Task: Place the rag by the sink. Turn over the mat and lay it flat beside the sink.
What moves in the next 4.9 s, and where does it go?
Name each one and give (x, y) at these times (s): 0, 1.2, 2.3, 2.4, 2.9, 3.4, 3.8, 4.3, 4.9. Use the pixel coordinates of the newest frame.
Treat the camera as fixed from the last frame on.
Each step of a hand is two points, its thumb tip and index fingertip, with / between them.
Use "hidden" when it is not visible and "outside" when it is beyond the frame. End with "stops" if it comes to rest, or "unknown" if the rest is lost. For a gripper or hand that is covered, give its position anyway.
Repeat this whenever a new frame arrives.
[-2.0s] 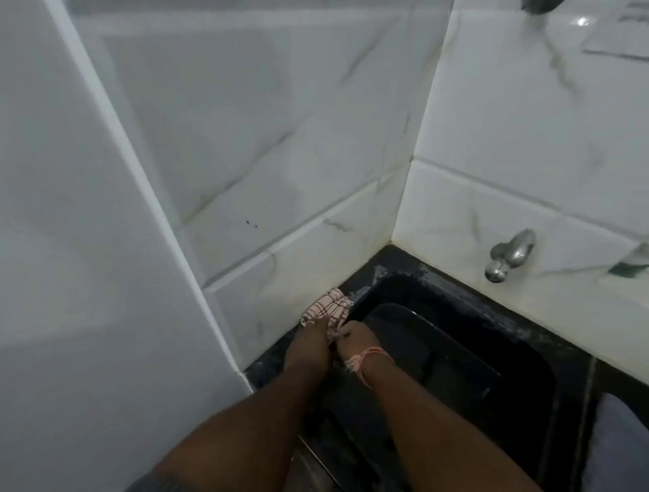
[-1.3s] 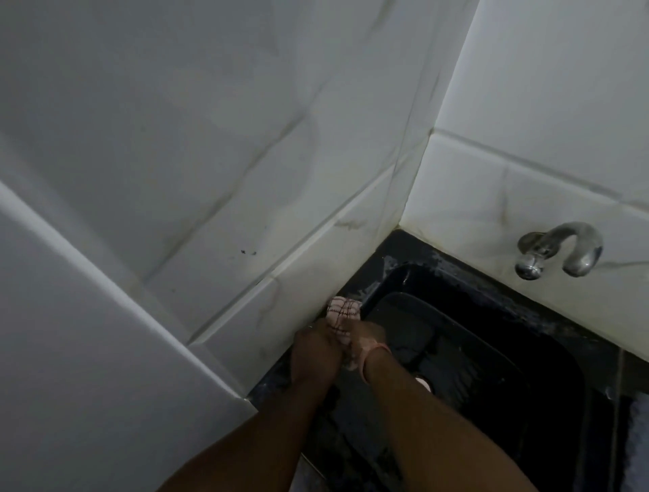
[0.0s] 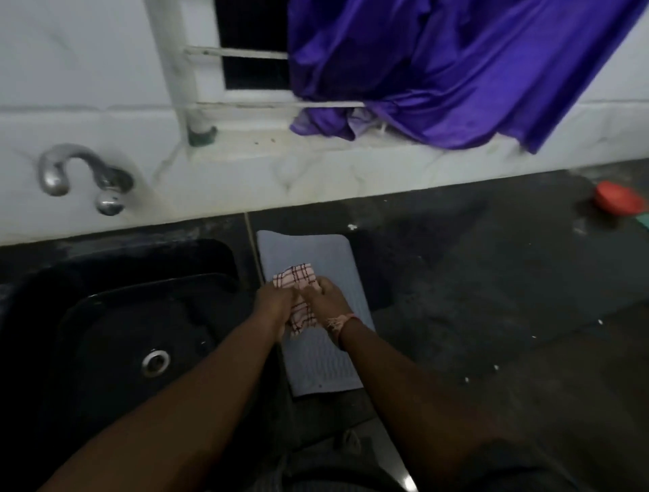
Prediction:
checkered rag: (298, 292) (432, 284) (432, 284) (432, 284) (432, 284) (432, 284) (432, 284) (451, 297) (428, 278)
gray ribbed silicone mat: (316, 312) (327, 311) (290, 308) (281, 303) (275, 289) (325, 297) (329, 306) (340, 300) (341, 308)
left hand: (297, 294)/(303, 287) (274, 311)/(264, 311) (241, 324)/(246, 336) (246, 326)/(255, 333) (245, 324)/(250, 324) (263, 319)/(266, 318) (270, 330)/(274, 329) (286, 347)/(280, 348) (287, 380)/(280, 368)
right hand: (304, 288)/(299, 288) (363, 287)/(366, 286) (288, 234)/(278, 224) (265, 222)/(254, 211) (262, 209)/(252, 198) (353, 240)/(349, 232) (370, 268)/(368, 264) (399, 281)/(413, 270) (416, 284)/(420, 275)

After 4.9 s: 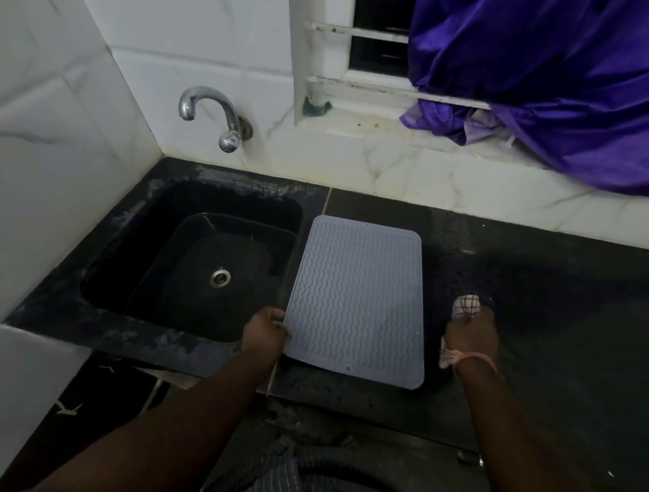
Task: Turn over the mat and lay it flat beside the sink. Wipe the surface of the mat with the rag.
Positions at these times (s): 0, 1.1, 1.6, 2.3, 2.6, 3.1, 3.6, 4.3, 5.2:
checkered rag: (465, 312) (296, 324) (305, 271) (310, 261) (295, 322) (303, 285) (315, 240) (321, 229) (311, 246)
left hand: (283, 334)/(283, 322) (272, 345)/(279, 346) (270, 348)/(277, 350) (272, 345)/(281, 344) (275, 344)/(282, 343) (274, 342)/(283, 340) (271, 342)/(280, 342) (296, 308)/(295, 313) (309, 297)/(294, 266)
right hand: (458, 318)/(470, 312) (302, 351)/(285, 335) (309, 285)/(296, 282) (313, 276)/(301, 267) (297, 346)/(282, 337) (305, 305)/(291, 295) (322, 254)/(309, 244) (324, 244)/(312, 233) (304, 274)/(297, 259)

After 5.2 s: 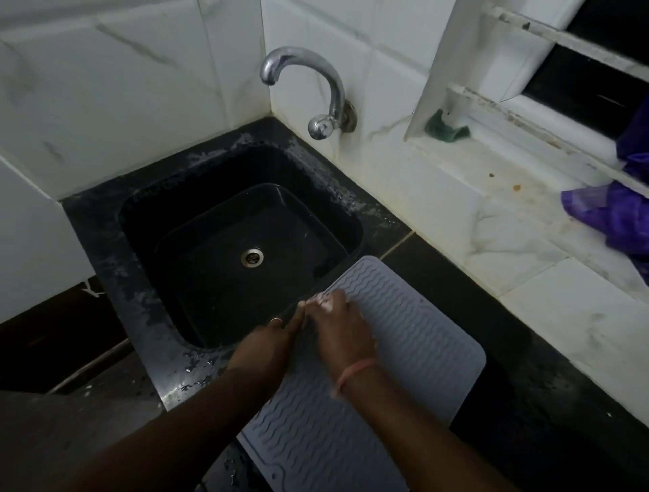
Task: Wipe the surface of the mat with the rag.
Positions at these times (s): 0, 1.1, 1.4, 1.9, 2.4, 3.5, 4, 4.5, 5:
checkered rag: (321, 300) (346, 341) (373, 318) (370, 275) (349, 298) (382, 279) (297, 365) (330, 324) (310, 350)
left hand: (293, 351)/(302, 304) (345, 322)/(366, 330) (370, 344)/(381, 321) (320, 388)/(315, 311) (313, 397)/(314, 308) (270, 407)/(281, 334) (257, 411)/(268, 341) (258, 420)/(251, 356) (254, 422)/(246, 358)
right hand: (306, 321)/(311, 297) (362, 318)/(344, 316) (365, 308)/(367, 299) (352, 289)/(369, 265) (347, 296)/(353, 282) (379, 287)/(387, 269) (291, 365)/(296, 345) (319, 328)/(329, 315) (305, 356)/(314, 332)

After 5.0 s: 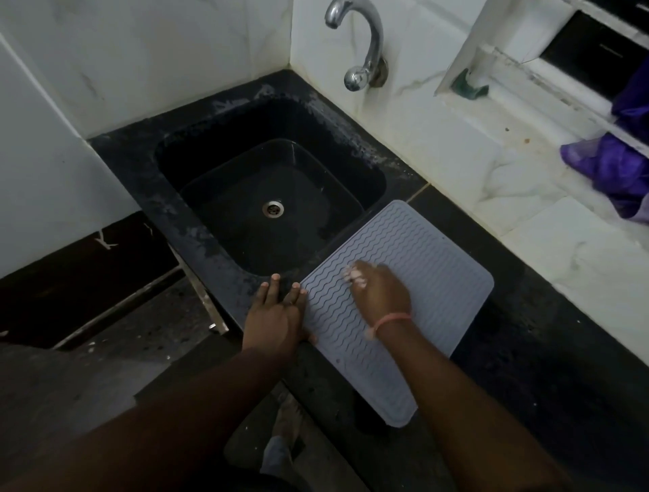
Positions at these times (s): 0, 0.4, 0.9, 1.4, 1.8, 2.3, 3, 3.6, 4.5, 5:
checkered rag: (356, 276) (315, 311) (342, 271) (315, 301) (350, 256) (354, 250) (359, 239) (352, 248) (390, 248) (376, 288)
left hand: (319, 329)/(305, 281) (300, 321)/(290, 289) (307, 331)/(292, 297) (304, 319)/(290, 289) (314, 324)/(293, 296) (311, 321)/(295, 278) (326, 304)/(313, 276) (358, 290)/(339, 246) (359, 244)/(356, 248) (372, 260)/(364, 256)
right hand: (353, 280)/(358, 262) (308, 312)/(312, 299) (337, 272)/(339, 259) (311, 300)/(306, 284) (345, 258)/(349, 247) (351, 251)/(353, 240) (358, 238)/(358, 231) (351, 251)/(351, 231) (406, 234)/(391, 228) (407, 266)/(371, 272)

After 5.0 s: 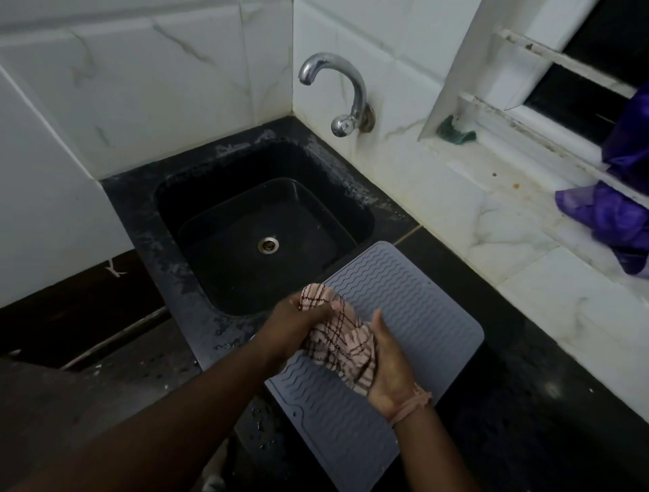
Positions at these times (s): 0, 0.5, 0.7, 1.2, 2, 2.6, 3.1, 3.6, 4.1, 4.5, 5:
checkered rag: (339, 337) (354, 341) (351, 359) (358, 287) (279, 362) (366, 291) (299, 349) (363, 286) (337, 313) (381, 272) (353, 289)
left hand: (333, 308)/(330, 302) (354, 309)/(355, 332) (334, 306)/(353, 350) (275, 380)/(276, 338) (267, 373)/(269, 343) (278, 375)/(269, 344) (292, 370)/(289, 310) (301, 369)/(289, 310) (330, 311)/(333, 287) (322, 319)/(332, 288) (343, 294)/(341, 270)
right hand: (372, 315)/(338, 319) (370, 329)/(367, 314) (331, 364)/(352, 331) (361, 300)/(366, 282) (277, 376)/(281, 341) (371, 299)/(374, 286) (297, 357)/(295, 342) (363, 289)/(368, 282) (331, 328)/(332, 303) (385, 279)/(377, 267) (352, 299)/(344, 281)

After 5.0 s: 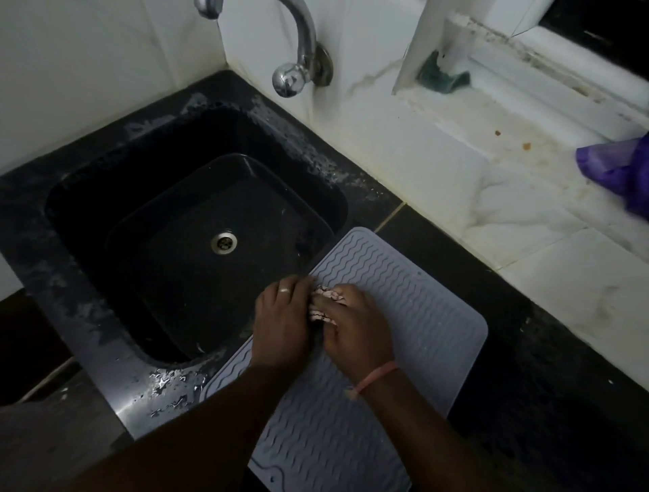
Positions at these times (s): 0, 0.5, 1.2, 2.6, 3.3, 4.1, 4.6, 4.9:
checkered rag: (327, 304) (349, 264) (393, 249) (352, 308) (355, 294) (343, 295) (317, 358) (354, 309)
left hand: (316, 311)/(309, 279) (315, 304)/(312, 275) (319, 312)/(313, 269) (342, 307)/(374, 254) (317, 316)/(362, 255) (286, 351)/(334, 275) (286, 352)/(329, 277) (272, 386)/(314, 312)
right hand: (327, 318)/(315, 295) (350, 270)/(349, 247) (393, 255)/(402, 238) (354, 314)/(355, 298) (355, 302)/(357, 285) (340, 302)/(345, 290) (314, 359)/(308, 356) (350, 315)/(354, 307)

